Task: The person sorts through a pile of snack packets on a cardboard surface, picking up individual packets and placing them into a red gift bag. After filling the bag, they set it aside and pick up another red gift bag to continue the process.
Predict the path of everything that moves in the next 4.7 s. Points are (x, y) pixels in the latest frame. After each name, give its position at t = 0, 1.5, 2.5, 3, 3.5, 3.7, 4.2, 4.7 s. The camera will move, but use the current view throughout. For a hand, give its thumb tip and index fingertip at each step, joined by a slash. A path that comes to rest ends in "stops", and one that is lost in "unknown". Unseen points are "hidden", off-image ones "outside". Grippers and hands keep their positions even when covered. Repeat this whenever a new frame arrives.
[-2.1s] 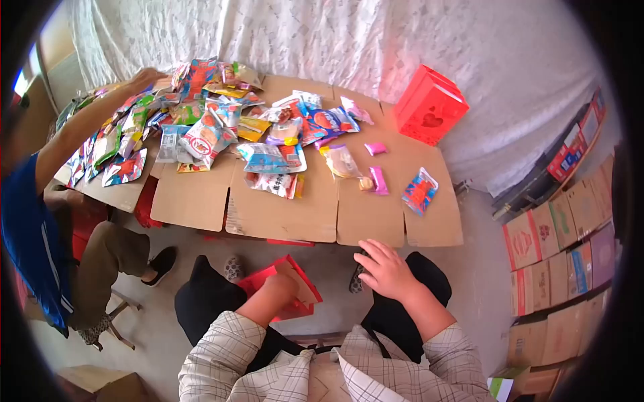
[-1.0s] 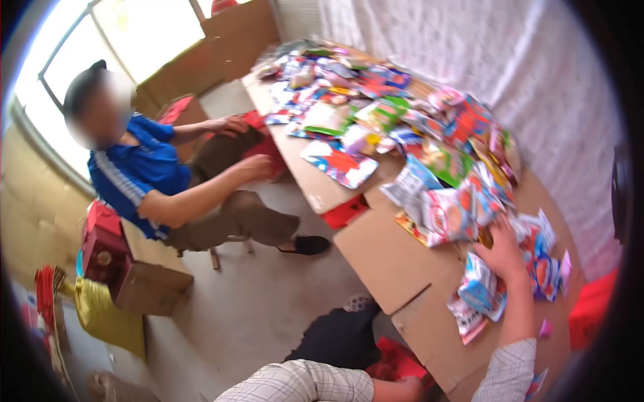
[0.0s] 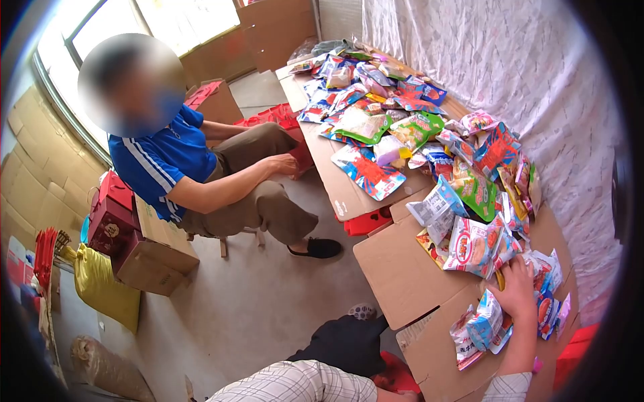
red paper gift bag: (399, 374) (387, 390) (397, 373) (398, 376) (397, 380) (390, 383) (383, 390) (386, 387)
flat yellow snack packet: (499, 278) (513, 293) stops
green snack packet: (476, 193) (476, 193) (476, 193) (476, 193) (476, 193) (476, 193) (476, 193) (493, 213)
white and red rice cracker packet: (473, 246) (473, 246) (473, 246) (473, 246) (473, 246) (473, 246) (473, 246) (472, 259)
white and red rice cracker packet: (505, 242) (505, 242) (505, 242) (505, 242) (505, 242) (505, 242) (503, 255) (501, 268)
small white and blue snack packet: hidden (563, 279) (555, 280) (557, 286) (540, 293) (540, 295) (547, 287) (547, 287)
right hand: (488, 291)/(502, 263) (535, 301)/(546, 281) (552, 293)/(562, 274) (556, 298)/(563, 283) (537, 308)/(545, 288) (536, 306)/(546, 287) (480, 228)/(486, 197) (502, 230)/(492, 217)

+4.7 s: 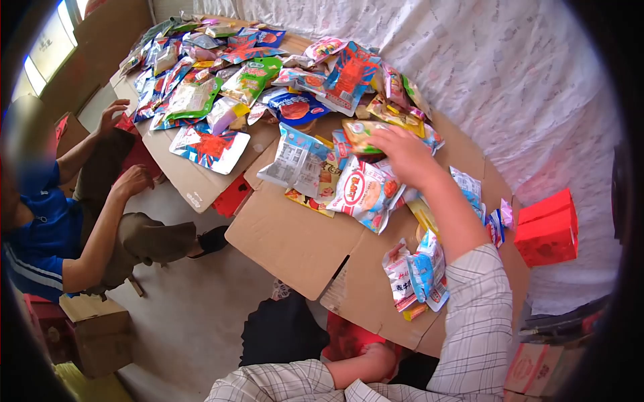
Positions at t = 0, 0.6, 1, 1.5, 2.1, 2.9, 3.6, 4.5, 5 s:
green snack packet: (368, 136) (399, 153) (417, 164) stops
white and red rice cracker packet: (402, 191) (407, 213) stops
small yellow wrapped snack: hidden (352, 131) (347, 130) (380, 127) (372, 120) (361, 113) hidden (436, 141) (456, 202)
left hand: (378, 370)/(380, 356) (381, 365)/(383, 352) (382, 362)/(387, 349) (384, 358)/(389, 345) (388, 353)/(394, 339) (385, 352)/(391, 343) (389, 343)/(394, 332) (375, 372)/(376, 361) (377, 375)/(377, 366)
right hand: (387, 150)/(370, 140) (394, 160)/(389, 141) (352, 146)/(347, 124) (383, 131)/(378, 121) (372, 107)/(361, 86) (352, 127)/(354, 107) (395, 121)/(390, 113) (431, 134)/(427, 120) (455, 171)/(448, 159)

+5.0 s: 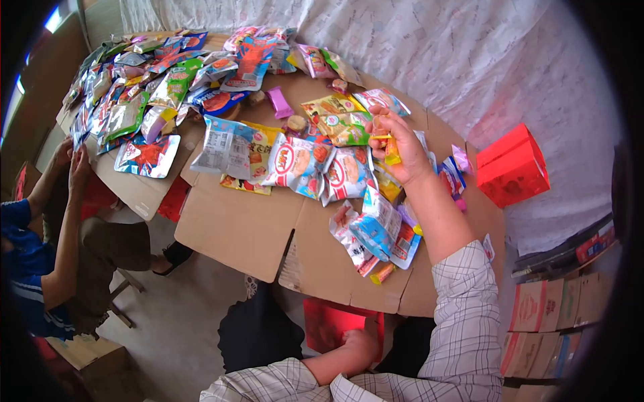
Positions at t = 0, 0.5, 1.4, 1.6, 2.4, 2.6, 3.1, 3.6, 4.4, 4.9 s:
red paper gift bag: (340, 325) (352, 334) (366, 331) (370, 331) (340, 325) (343, 328) (355, 328) (355, 330) (335, 331) (335, 327)
light blue and clear snack packet: (375, 224) (375, 224) (375, 224) (375, 224) (375, 224) (375, 224) (375, 224) (375, 224) (375, 224) (448, 212)
small yellow wrapped snack: (388, 149) (396, 342) hidden hidden hidden hidden hidden hidden hidden hidden
small orange snack with yellow ends: (382, 272) (382, 272) (377, 278) (392, 302) hidden hidden hidden hidden hidden hidden
small round wrapped biscuit: hidden (449, 266) (449, 266) (449, 266) (449, 266) (449, 266) (453, 274) (430, 277) (350, 278) hidden
left hand: (369, 349)/(367, 339) (367, 362)/(364, 355) (352, 346)/(351, 345) (353, 344)/(352, 343) (336, 343)/(336, 341) (337, 342)/(336, 341) (350, 346)/(346, 342) (353, 351)/(349, 344) (348, 349)/(345, 342) (345, 351)/(344, 342)
right hand: (380, 119)/(372, 110) (388, 338)/(378, 333) (387, 289)/(383, 274) (394, 310)/(398, 297) (431, 316)/(437, 304) (442, 286)/(454, 269) (451, 278)/(459, 263) (432, 284)/(433, 273) (349, 296)/(342, 282) (414, 230)/(415, 210)

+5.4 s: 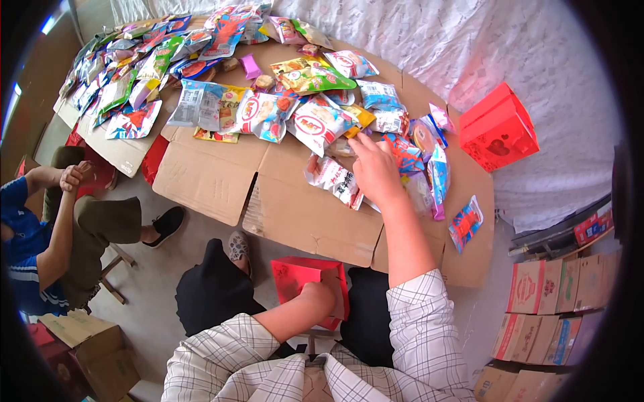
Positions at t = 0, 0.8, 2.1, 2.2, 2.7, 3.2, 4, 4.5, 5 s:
red paper gift bag: (312, 287) (309, 285) (311, 285) (311, 286) (330, 290) (343, 297) (333, 299) (343, 298) (341, 299)
flat yellow snack packet: (358, 121) (358, 121) (355, 142) stops
white and red rice cracker packet: (320, 123) (317, 118) (289, 111) stops
left hand: (321, 313)/(321, 305) (319, 314)/(321, 305) (323, 315)/(324, 305) (321, 315)/(322, 306) (333, 314)/(333, 309) (339, 317)/(338, 313) (332, 323)/(328, 317) (341, 326)/(339, 323) (340, 323)/(338, 321)
right hand: (361, 159)/(355, 142) (353, 155)/(343, 135) (393, 191)/(387, 172) (394, 196)/(389, 179) (420, 209)/(423, 198) (412, 232)/(419, 216) (406, 225)/(411, 207) (398, 224)/(411, 201) (397, 225)/(404, 201)

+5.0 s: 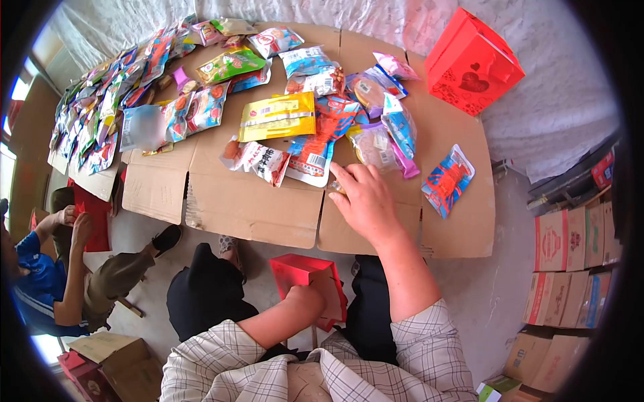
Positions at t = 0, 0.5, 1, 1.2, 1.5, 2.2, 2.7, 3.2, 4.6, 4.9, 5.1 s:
red paper gift bag: (310, 285) (311, 285) (309, 285) (309, 285) (308, 285) (298, 288) (293, 280) (292, 271) (308, 287) (308, 285) (300, 284)
small round wrapped biscuit: (339, 187) (345, 187) (350, 186) (347, 183) (343, 183) (343, 169) (307, 169) (169, 103) (338, 290) hidden hidden
right hand: (335, 196)/(335, 166) (345, 197)/(344, 172) (352, 194)/(350, 170) (348, 193)/(348, 168) (343, 192)/(343, 167) (341, 176)/(343, 152) (308, 175)/(302, 150) (174, 109)/(158, 94) (331, 298)/(336, 276) (342, 311)/(348, 280) (403, 310)/(412, 288)

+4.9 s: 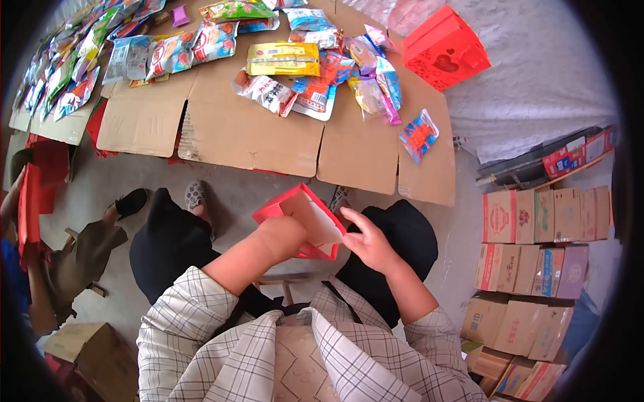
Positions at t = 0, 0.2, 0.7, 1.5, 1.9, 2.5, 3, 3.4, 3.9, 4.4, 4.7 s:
red paper gift bag: (302, 221) (292, 222) (274, 236) (275, 234) (282, 233) (289, 236) (283, 230) (280, 236) stops
left hand: (292, 241)/(296, 242) (283, 240)/(286, 241) (273, 250)/(275, 246) (275, 252)/(278, 246) (280, 255)/(276, 247) (282, 250)/(277, 245) (287, 250)/(289, 244) (283, 254)/(285, 246) (282, 255)/(284, 246) unknown
right hand: (343, 239)/(344, 210) (396, 238)/(402, 215) (420, 245)/(423, 237) (411, 238)/(413, 228) (410, 236)/(413, 227) (398, 234)/(401, 226) (394, 232)/(396, 226) (390, 232)/(392, 226) stops

